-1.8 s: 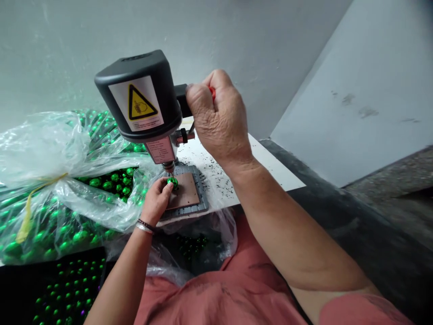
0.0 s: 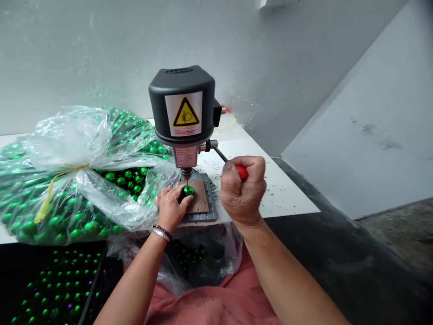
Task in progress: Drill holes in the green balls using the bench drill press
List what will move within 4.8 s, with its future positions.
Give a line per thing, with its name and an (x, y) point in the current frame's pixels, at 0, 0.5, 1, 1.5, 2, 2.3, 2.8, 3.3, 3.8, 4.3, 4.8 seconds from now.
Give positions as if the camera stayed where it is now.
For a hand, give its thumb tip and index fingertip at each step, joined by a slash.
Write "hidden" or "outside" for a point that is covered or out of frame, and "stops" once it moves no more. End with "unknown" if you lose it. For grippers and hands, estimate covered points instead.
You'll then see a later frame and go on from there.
drill press lever with red knob: (240, 172) (235, 184) (250, 134) (248, 137) (246, 141) (247, 141) (249, 144) (247, 144) (248, 139) (250, 132) (250, 134)
shiny green ball: (188, 191) (189, 192) (191, 232) hidden hidden hidden hidden hidden hidden hidden hidden
shiny green ball: hidden hidden hidden hidden hidden hidden (154, 187) (144, 188) (177, 194) (184, 192) (186, 192)
left hand: (189, 196)/(186, 187) (189, 198)/(186, 187) (178, 208)/(179, 191) (155, 200)/(157, 184) unknown
right hand: (228, 167)/(229, 167) (224, 177)/(226, 175) (232, 122)/(234, 133) (231, 126)/(233, 134) (230, 131)/(232, 137) (230, 132)/(232, 137) (230, 132)/(233, 139) (230, 134)/(233, 140) (233, 127)/(234, 136) (234, 120)/(236, 131) (234, 121)/(235, 132)

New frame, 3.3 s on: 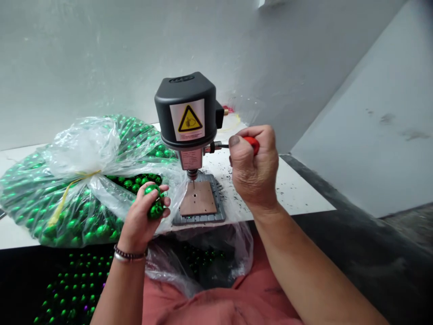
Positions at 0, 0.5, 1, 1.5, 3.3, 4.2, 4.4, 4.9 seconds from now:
drill press lever with red knob: (250, 144) (251, 140) (252, 134) (252, 135) (242, 180) (250, 149) (250, 152) (250, 156)
shiny green ball: (152, 191) (184, 196) (191, 194) (193, 193) hidden hidden hidden hidden
shiny green ball: (156, 209) hidden hidden hidden hidden (179, 204) (178, 203) (187, 201)
left hand: (157, 191)/(153, 186) (188, 199)/(185, 190) (191, 198)/(191, 190) (196, 197)/(194, 188) unknown
right hand: (233, 137)/(236, 141) (235, 129)/(237, 138) (236, 122)/(239, 133) (236, 124)/(238, 134) (229, 176)/(231, 174) (235, 144)/(237, 147) (235, 144)/(238, 148) (235, 149)/(238, 151)

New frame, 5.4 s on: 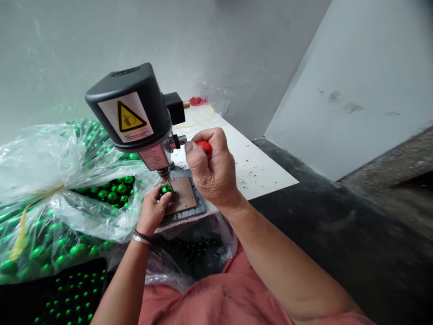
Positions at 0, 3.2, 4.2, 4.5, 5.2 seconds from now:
drill press lever with red knob: (204, 149) (202, 130) (203, 138) stops
shiny green ball: hidden hidden (159, 203) (166, 195) (173, 191)
right hand: (187, 145)/(193, 146) (181, 123)/(189, 131) (186, 130)/(193, 137) (188, 130)/(192, 138) (188, 134)/(193, 140)

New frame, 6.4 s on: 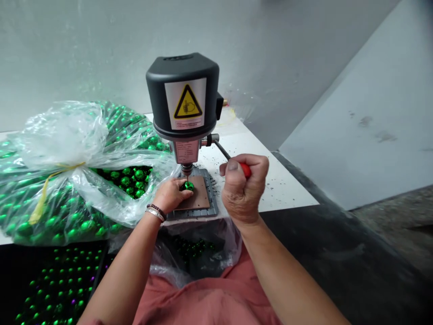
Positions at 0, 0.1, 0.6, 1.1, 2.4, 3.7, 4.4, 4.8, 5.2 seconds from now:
drill press lever with red knob: (244, 170) (244, 170) (249, 160) (254, 139) (253, 147) (245, 168) (254, 128) (255, 130) (255, 133)
shiny green ball: (189, 187) (189, 187) (189, 187) (200, 239) hidden hidden hidden hidden hidden
shiny green ball: hidden hidden hidden hidden (192, 187) (187, 189) (183, 204) (176, 255) hidden
left hand: (191, 191)/(190, 188) (191, 191)/(190, 188) (191, 192)/(190, 188) (183, 194)/(184, 187) (192, 193)/(187, 181) (191, 193)/(189, 184) (188, 209)/(187, 192) (145, 177)/(143, 168) (155, 184)/(155, 180)
right hand: (229, 164)/(231, 163) (230, 164)/(232, 163) (234, 155)/(233, 156) (238, 128)/(238, 138) (237, 139)/(238, 143) (230, 162)/(232, 161) (237, 111)/(238, 124) (236, 118)/(237, 129) (238, 122)/(237, 130)

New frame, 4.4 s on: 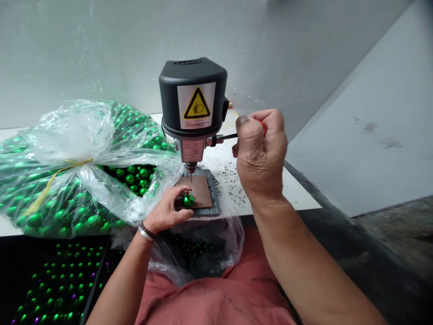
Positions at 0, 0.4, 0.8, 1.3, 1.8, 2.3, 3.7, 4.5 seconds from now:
drill press lever with red knob: (259, 129) (260, 131) (260, 133) (258, 135) (260, 136) (261, 133) (261, 135) (260, 139)
shiny green ball: (189, 200) (182, 246) hidden hidden hidden hidden hidden hidden
shiny green ball: hidden hidden hidden (136, 169) (183, 188) (184, 191) (190, 186) (192, 185)
shiny green ball: hidden hidden hidden (145, 181) (176, 206) hidden hidden hidden
left hand: (192, 207)/(191, 190) (150, 175)/(148, 166) (159, 182)/(158, 178) (146, 166)/(141, 162) (186, 187)/(183, 183) (187, 194)/(183, 186) (191, 189)/(190, 180) (197, 191)/(192, 180)
right hand: (244, 113)/(244, 125) (243, 119)/(242, 129) (244, 123)/(243, 131) (243, 124)/(242, 132) (243, 125)/(243, 132) (247, 121)/(243, 130) (244, 125)/(244, 133) (244, 131)/(243, 136)

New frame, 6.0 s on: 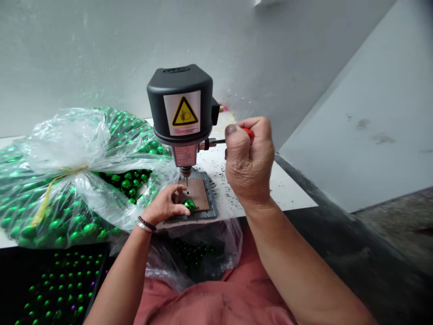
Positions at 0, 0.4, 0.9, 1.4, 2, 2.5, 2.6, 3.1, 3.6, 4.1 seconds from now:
drill press lever with red knob: (247, 135) (247, 138) (246, 138) (248, 141) (243, 162) (239, 173) (240, 174) (248, 128) (246, 132) (247, 138)
shiny green ball: hidden (167, 194) (180, 191) (185, 189) (188, 189) (188, 190) (190, 190) (187, 192) hidden hidden
left hand: (191, 207)/(186, 192) (152, 173)/(169, 180) (185, 195)/(181, 188) (188, 193)/(185, 184) (192, 194)/(189, 182) (192, 194)/(188, 182) (192, 194)/(189, 182) (191, 199)/(188, 190) (137, 181)/(134, 174) (141, 177)/(137, 168)
right hand: (232, 123)/(234, 134) (231, 127)/(233, 135) (233, 129)/(233, 137) (233, 132)/(232, 139) (227, 154)/(232, 157) (225, 167)/(228, 164) (226, 169)/(227, 165) (230, 123)/(231, 134) (229, 122)/(232, 132) (229, 129)/(231, 135)

